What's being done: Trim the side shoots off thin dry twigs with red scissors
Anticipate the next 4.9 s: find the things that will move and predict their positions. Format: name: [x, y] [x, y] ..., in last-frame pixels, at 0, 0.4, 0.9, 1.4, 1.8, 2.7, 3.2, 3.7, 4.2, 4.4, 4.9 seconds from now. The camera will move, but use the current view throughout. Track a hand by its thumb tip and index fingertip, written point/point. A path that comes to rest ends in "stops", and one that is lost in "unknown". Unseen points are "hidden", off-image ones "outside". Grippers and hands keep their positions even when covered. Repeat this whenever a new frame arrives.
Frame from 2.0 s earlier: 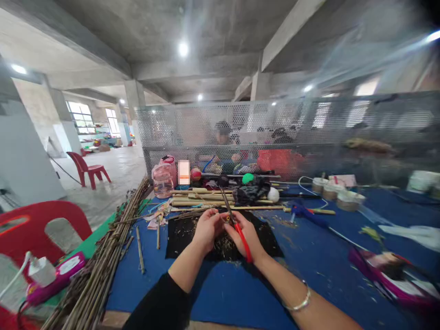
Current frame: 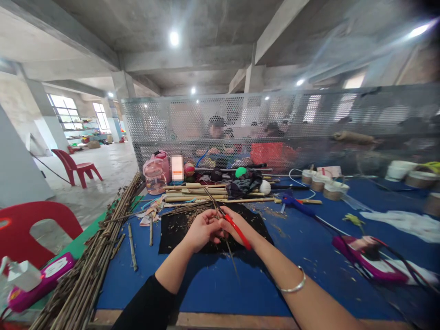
left hand: [203, 221]/[200, 217] [203, 221]/[200, 217] [202, 223]/[198, 220] [200, 222]/[194, 218] [199, 223]/[194, 219] [196, 223]/[196, 216] [196, 216]/[192, 217] [194, 216]/[196, 215] stops
right hand: [194, 220]/[191, 214] [197, 221]/[191, 217] [191, 224]/[193, 220] [191, 227]/[192, 213] [190, 224]/[191, 216] [191, 222]/[193, 217] [189, 226]/[192, 212] [189, 225]/[192, 217] [188, 224]/[190, 216] [188, 224]/[190, 217] [188, 228]/[190, 215]

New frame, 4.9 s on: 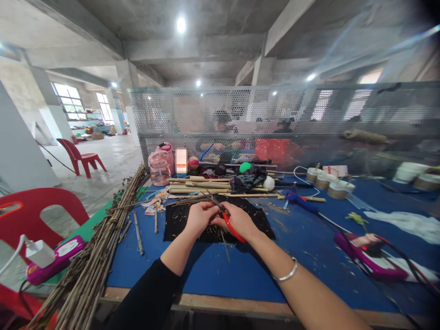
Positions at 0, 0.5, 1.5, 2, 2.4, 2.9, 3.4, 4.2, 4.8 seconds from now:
thin dry twig: [220, 226] [219, 225] [221, 225] [221, 227] [220, 226] [219, 225] [219, 225] [218, 220] [218, 218]

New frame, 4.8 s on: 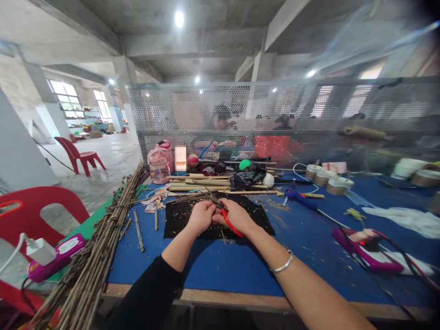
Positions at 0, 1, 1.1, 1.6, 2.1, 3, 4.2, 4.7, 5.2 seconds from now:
thin dry twig: [217, 214] [218, 211] [217, 210] [217, 210] [217, 211] [217, 211] [211, 196] [214, 201] [211, 196]
left hand: [192, 205]/[197, 211] [195, 206]/[198, 211] [195, 206]/[198, 212] [194, 206]/[198, 209] [196, 206]/[196, 211] [196, 205]/[198, 207] [195, 205]/[197, 200] stops

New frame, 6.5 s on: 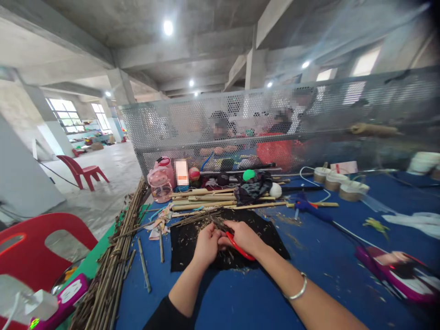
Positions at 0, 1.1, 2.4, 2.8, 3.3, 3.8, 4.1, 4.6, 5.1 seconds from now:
red-handled scissors: [229, 236] [232, 238] [242, 235] [236, 235] [236, 239] [236, 237] [235, 236] stops
thin dry twig: [214, 225] [219, 227] [227, 219] [222, 222] [223, 226] [222, 222] [223, 223] [222, 222] [220, 217]
left hand: [200, 228]/[201, 227] [205, 232]/[206, 230] [208, 223]/[208, 224] [202, 227]/[205, 226] [205, 228]/[207, 230] [203, 226]/[205, 227] [203, 227]/[205, 230] [202, 227]/[205, 230] [199, 222]/[203, 222]
right hand: [195, 239]/[199, 233] [197, 247]/[197, 222] [203, 235]/[206, 229] [199, 238]/[201, 231] [198, 247]/[199, 220] [199, 239]/[200, 228] [199, 244]/[200, 221] [197, 241]/[200, 228] [199, 236]/[199, 226]

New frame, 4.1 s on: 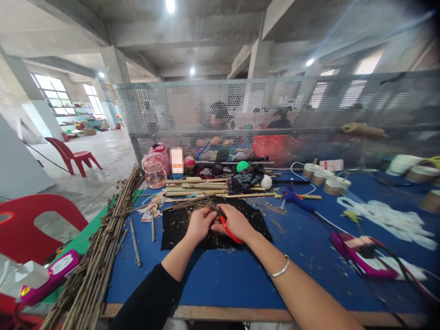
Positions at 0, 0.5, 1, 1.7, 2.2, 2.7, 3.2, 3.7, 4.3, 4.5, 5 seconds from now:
red-handled scissors: [223, 220] [222, 220] [222, 218] [221, 219] [221, 220] [228, 209] [222, 216] stops
left hand: [194, 211]/[196, 214] [192, 211]/[195, 214] [190, 207]/[194, 207] [193, 210]/[197, 217] [191, 210]/[193, 218] [190, 208]/[188, 202] [191, 207]/[191, 209] [192, 210]/[195, 214] [191, 208]/[193, 210] [189, 207]/[193, 208] [193, 210]/[196, 211]
right hand: [189, 226]/[192, 206] [187, 224]/[191, 212] [190, 220]/[191, 211] [187, 225]/[190, 204] [187, 223]/[190, 211] [194, 206]/[196, 199] [188, 222]/[192, 203] [187, 226]/[192, 202] [189, 221]/[191, 212] stops

